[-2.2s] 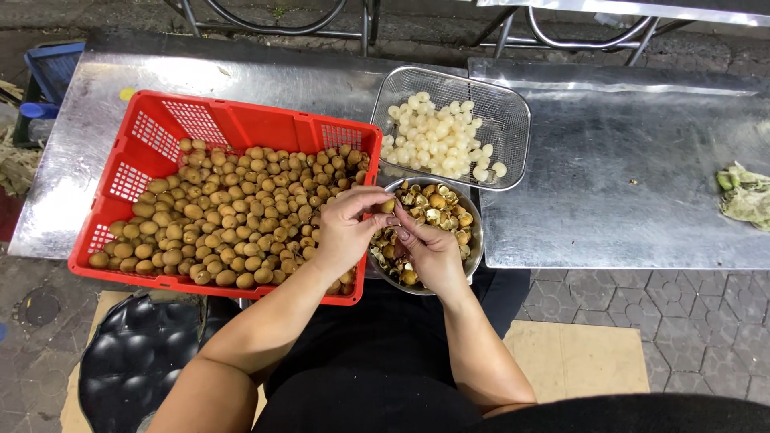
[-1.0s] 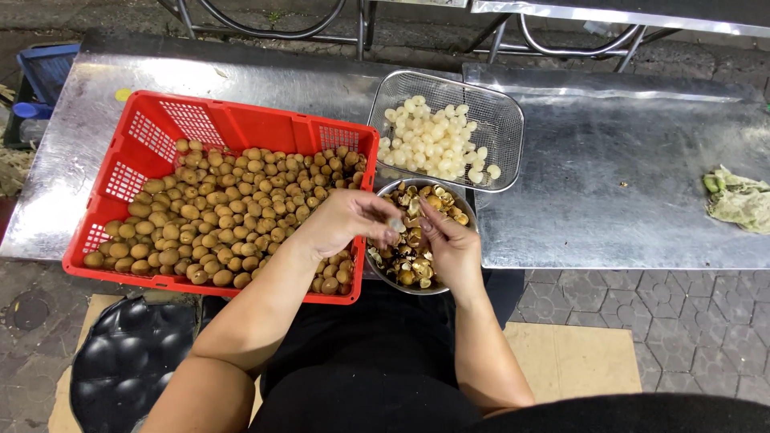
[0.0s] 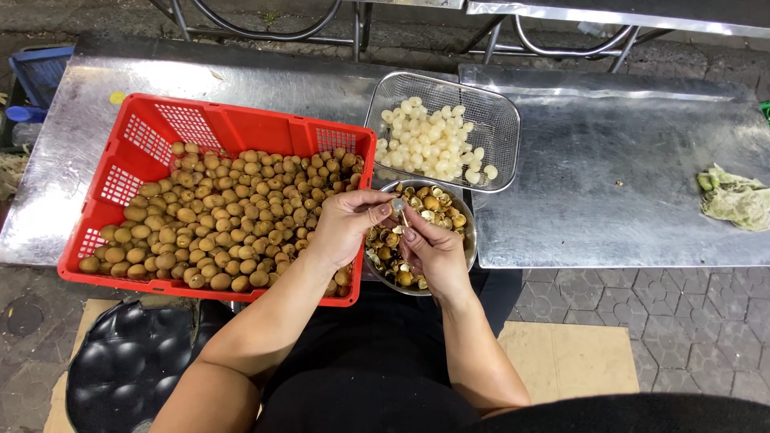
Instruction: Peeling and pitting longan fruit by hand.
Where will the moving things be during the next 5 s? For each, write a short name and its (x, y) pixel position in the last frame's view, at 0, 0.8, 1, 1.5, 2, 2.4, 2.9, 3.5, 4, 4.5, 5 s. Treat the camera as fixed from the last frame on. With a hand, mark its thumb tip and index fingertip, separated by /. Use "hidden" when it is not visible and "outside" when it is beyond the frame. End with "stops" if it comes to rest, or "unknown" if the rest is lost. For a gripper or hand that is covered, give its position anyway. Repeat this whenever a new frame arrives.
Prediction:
thin metal pitting tool: (409, 231) (412, 228) (408, 231) (417, 237) (433, 236) (456, 243) (449, 241) (427, 238) (397, 240) (385, 240) (394, 238)
longan fruit: (397, 206) (397, 210) (395, 211) (396, 213) (402, 219) (412, 222) (408, 223) hidden hidden hidden hidden
longan fruit: hidden hidden hidden hidden hidden hidden hidden hidden hidden (351, 202) (373, 207)
left hand: (386, 209)/(393, 197) (391, 207)/(394, 200) (388, 210)/(391, 199) (388, 212)/(386, 205) (392, 209)/(390, 205) (406, 224)/(415, 202) (398, 221)/(412, 203) (336, 185)/(338, 189) (318, 243)/(327, 231) (351, 203)/(354, 193) (377, 220)/(377, 192)
right hand: (406, 232)/(400, 207) (403, 226)/(405, 212) (399, 231)/(400, 219) (408, 226)/(405, 212) (392, 229)/(400, 230) (410, 228)/(426, 229) (409, 233)/(421, 223) (419, 237)/(415, 211) (383, 237)/(382, 215) (374, 244)/(372, 218) (388, 235)/(382, 210)

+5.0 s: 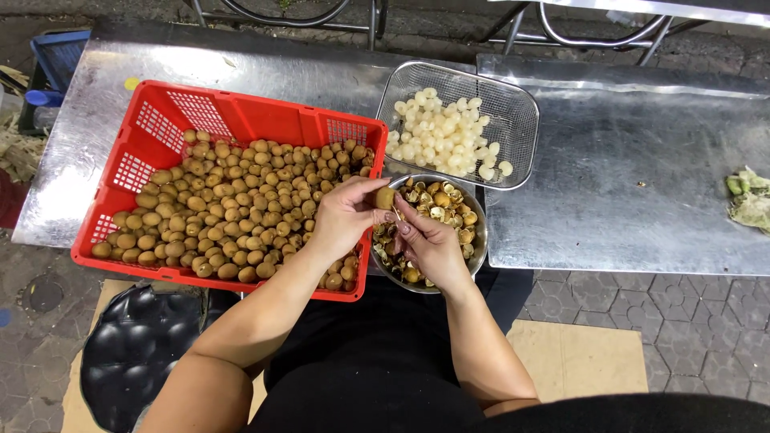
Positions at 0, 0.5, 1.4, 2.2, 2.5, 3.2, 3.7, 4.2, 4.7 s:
thin metal pitting tool: (405, 230) (426, 255) (441, 236) (430, 228) (427, 250) (453, 243) (449, 229) (431, 248) (432, 234)
longan fruit: (385, 197) (408, 199) (403, 207) (408, 196) (415, 200) (410, 210) (407, 191) (411, 195) (410, 202)
left hand: (389, 211)/(389, 182) (411, 208)/(407, 182) (397, 209)/(408, 205) (396, 200)/(408, 188) (405, 204)/(411, 187) (407, 211)/(409, 201) (398, 192)/(403, 181) (407, 203)/(409, 182) (405, 203)/(414, 188)
right hand: (399, 226)/(394, 201) (430, 216)/(427, 194) (431, 228)/(438, 200) (426, 224)/(428, 203) (422, 218)/(415, 203) (415, 227)/(421, 218) (430, 215)/(441, 199) (422, 219)/(421, 192) (424, 222)/(425, 197)

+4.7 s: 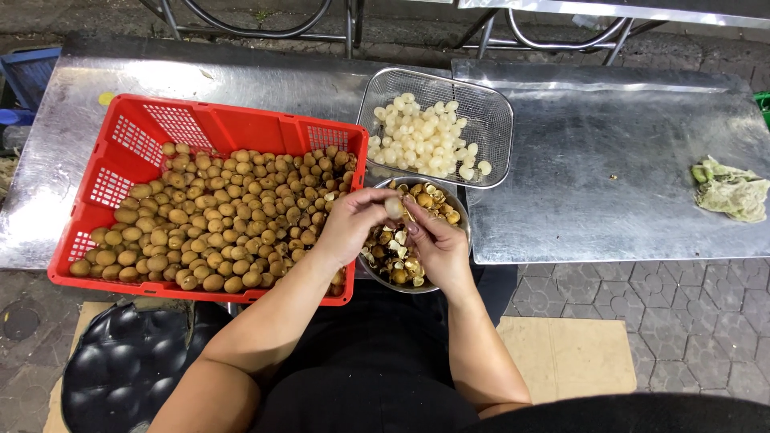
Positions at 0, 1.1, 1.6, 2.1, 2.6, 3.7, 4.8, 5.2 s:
thin metal pitting tool: (416, 238) (414, 254) (414, 259) (450, 231) (402, 232) (407, 247) (424, 241) (412, 240)
left hand: (388, 209)/(396, 194) (394, 211)/(398, 196) (401, 216)/(404, 209) (403, 141)/(415, 106) (312, 215)/(326, 197) (386, 221)/(392, 197) (376, 206)/(391, 199) (387, 214)/(393, 215)
right hand: (408, 227)/(408, 202) (407, 223)/(404, 199) (411, 220)/(409, 198) (438, 225)/(447, 200) (394, 232)/(397, 204) (410, 217)/(406, 199) (415, 234)/(415, 204) (401, 231)/(399, 206)

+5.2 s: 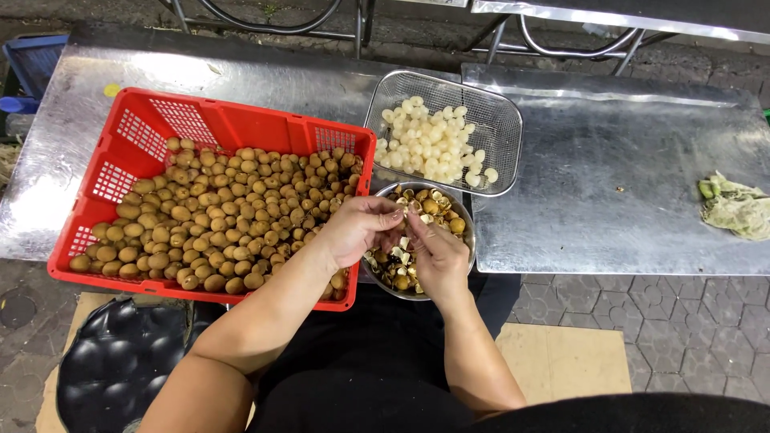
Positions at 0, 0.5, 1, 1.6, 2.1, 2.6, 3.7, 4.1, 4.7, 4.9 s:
thin metal pitting tool: (421, 242) (425, 241) (448, 239) (430, 238) (454, 245) (459, 244) (426, 263) (438, 247) (472, 226) (465, 215)
longan fruit: (403, 213) (405, 214) (393, 202) (414, 202) (413, 209) (412, 195) (426, 194) hidden hidden hidden
left hand: (396, 214)/(402, 215) (393, 207)/(411, 204) (391, 206)/(399, 191) (411, 207)/(415, 193) (409, 212)/(413, 198) (402, 192)/(415, 178) (422, 198)/(415, 180) (339, 162)/(337, 172) (341, 202)/(343, 182) (351, 200)/(354, 183)
right hand: (410, 232)/(410, 207) (418, 235)/(418, 211) (431, 233)/(437, 208) (420, 224)/(418, 207) (438, 230)/(428, 208) (428, 215)/(436, 221) (442, 211)/(442, 194) (438, 214)/(441, 193) (459, 218)/(467, 208) (451, 217)/(456, 202)

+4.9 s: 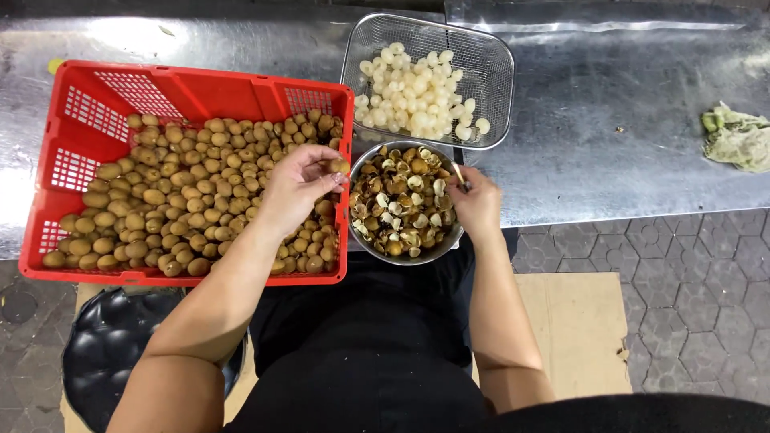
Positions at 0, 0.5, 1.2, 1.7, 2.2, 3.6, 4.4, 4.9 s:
thin metal pitting tool: (463, 183) (493, 169) (428, 217) (432, 252) (444, 220) (444, 214) (433, 216) (457, 224)
longan fruit: (338, 166) (350, 169) (400, 177) (421, 182) (429, 207) (416, 180) (415, 181) (406, 189)
left hand: (338, 177)/(339, 157) (351, 181)/(351, 158) (403, 192)/(404, 164) (421, 183)/(428, 167) (419, 216)/(444, 195) (406, 178)/(420, 164) (413, 186)/(417, 163) (402, 198)/(410, 179)
right hand: (448, 186)/(452, 170) (470, 180)/(479, 155) (416, 207)/(414, 181) (435, 205)/(431, 180) (439, 201)/(441, 177) (430, 200)/(432, 170) (424, 201)/(422, 187) (426, 208)/(423, 195)

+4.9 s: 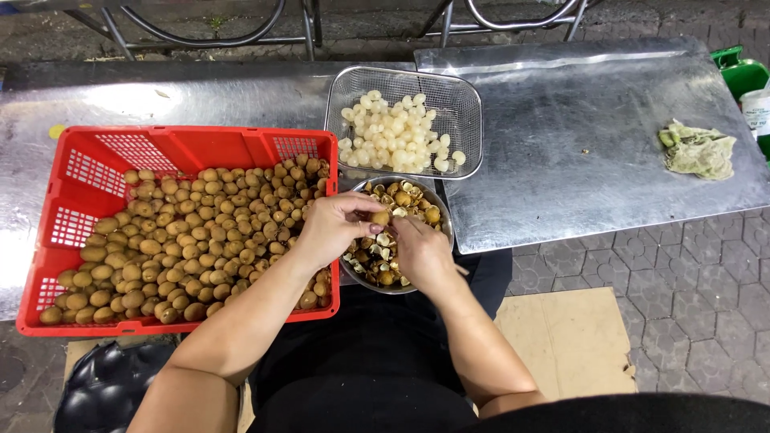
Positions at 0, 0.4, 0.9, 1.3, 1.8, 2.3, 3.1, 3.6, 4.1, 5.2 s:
thin metal pitting tool: (430, 244) (431, 245) (405, 229) (414, 233) (429, 229) (399, 250) (403, 220) hidden hidden (393, 258)
longan fruit: (380, 216) (375, 199) (378, 197) (383, 218) (384, 131) (383, 191) hidden hidden hidden hidden
longan fruit: hidden hidden hidden hidden hidden hidden hidden hidden (265, 228) (368, 226)
left hand: (377, 225)/(383, 207) (365, 200)/(371, 185) (374, 207)/(379, 185) (380, 224)/(382, 173) (385, 133)/(390, 121) (384, 188)/(385, 182) (274, 172)/(277, 172) (282, 211)/(277, 189) (279, 236)/(261, 219) (366, 234)/(365, 217)
right hand: (400, 232)/(395, 221) (394, 220)/(407, 226) (390, 219)/(390, 193) (400, 216)/(395, 197) (419, 215)/(415, 193) (397, 209)/(396, 180) (388, 221)/(393, 197) unknown

